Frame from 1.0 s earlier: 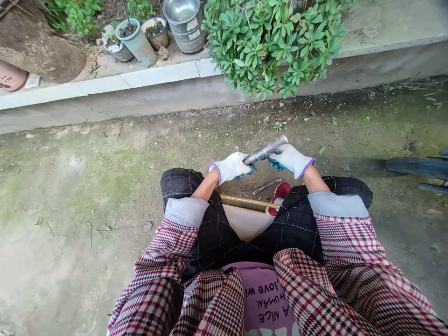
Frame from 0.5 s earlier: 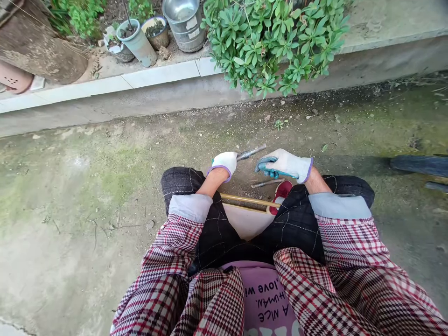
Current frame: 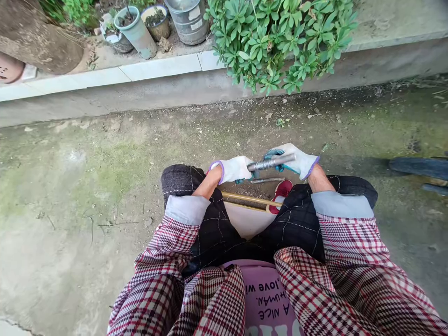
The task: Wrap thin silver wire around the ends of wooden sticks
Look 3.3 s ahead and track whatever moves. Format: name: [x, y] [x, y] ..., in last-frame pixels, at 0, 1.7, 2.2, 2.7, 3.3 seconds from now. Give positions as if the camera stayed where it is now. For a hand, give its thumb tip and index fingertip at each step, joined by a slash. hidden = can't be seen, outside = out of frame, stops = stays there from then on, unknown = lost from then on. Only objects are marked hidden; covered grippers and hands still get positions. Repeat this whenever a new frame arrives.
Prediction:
wooden stick wrapped with silver wire: [267, 163] [235, 125] [250, 170] [267, 150] [248, 160]
left hand: [250, 175]/[255, 173] [250, 143]/[245, 141] [245, 176]/[242, 172] [252, 161]/[258, 158] [235, 163]/[236, 165]

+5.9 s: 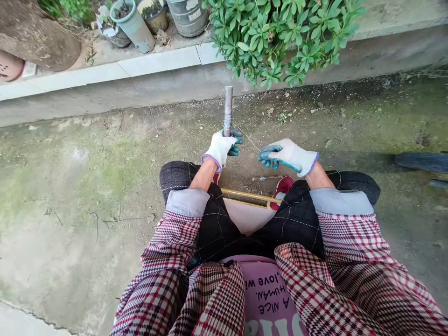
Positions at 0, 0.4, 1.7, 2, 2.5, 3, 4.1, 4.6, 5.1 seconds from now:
wooden stick wrapped with silver wire: [227, 119] [250, 158] [251, 152] [208, 90] [227, 77] [274, 82] [268, 120] [272, 112] [267, 115]
left hand: [236, 141]/[241, 134] [236, 162]/[237, 163] [238, 160]/[242, 152] [234, 105]/[232, 88] [244, 78]/[241, 76] [280, 93]/[278, 94] [254, 116]/[258, 119] [255, 117]/[255, 124] [248, 108]/[250, 112]
right hand: [260, 158]/[260, 160] [269, 150]/[270, 153] [275, 136]/[274, 139] [274, 130]/[273, 134] [269, 99]/[265, 97] [271, 105]/[271, 102] [278, 127]/[277, 131] [279, 122]/[277, 121] [278, 120]/[274, 127]

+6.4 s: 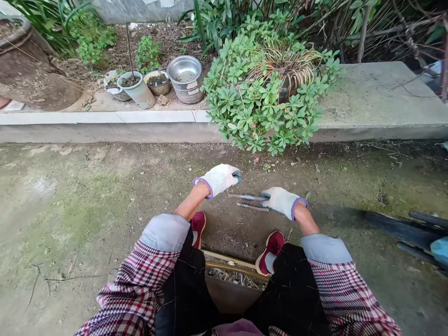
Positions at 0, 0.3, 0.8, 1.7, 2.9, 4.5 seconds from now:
wooden stick wrapped with silver wire: [249, 197] [259, 168] [248, 217] [258, 202] [249, 213] [256, 173]
left hand: [236, 180]/[235, 184] [239, 188]/[242, 191] [241, 190]/[244, 191] [242, 192]/[246, 192] [240, 194]/[241, 197] [244, 195]/[250, 197]
right hand: [264, 206]/[266, 205] [265, 181]/[265, 180] [264, 227]/[265, 223] [268, 217]/[267, 212] [264, 220]/[263, 217] [262, 190]/[263, 187]

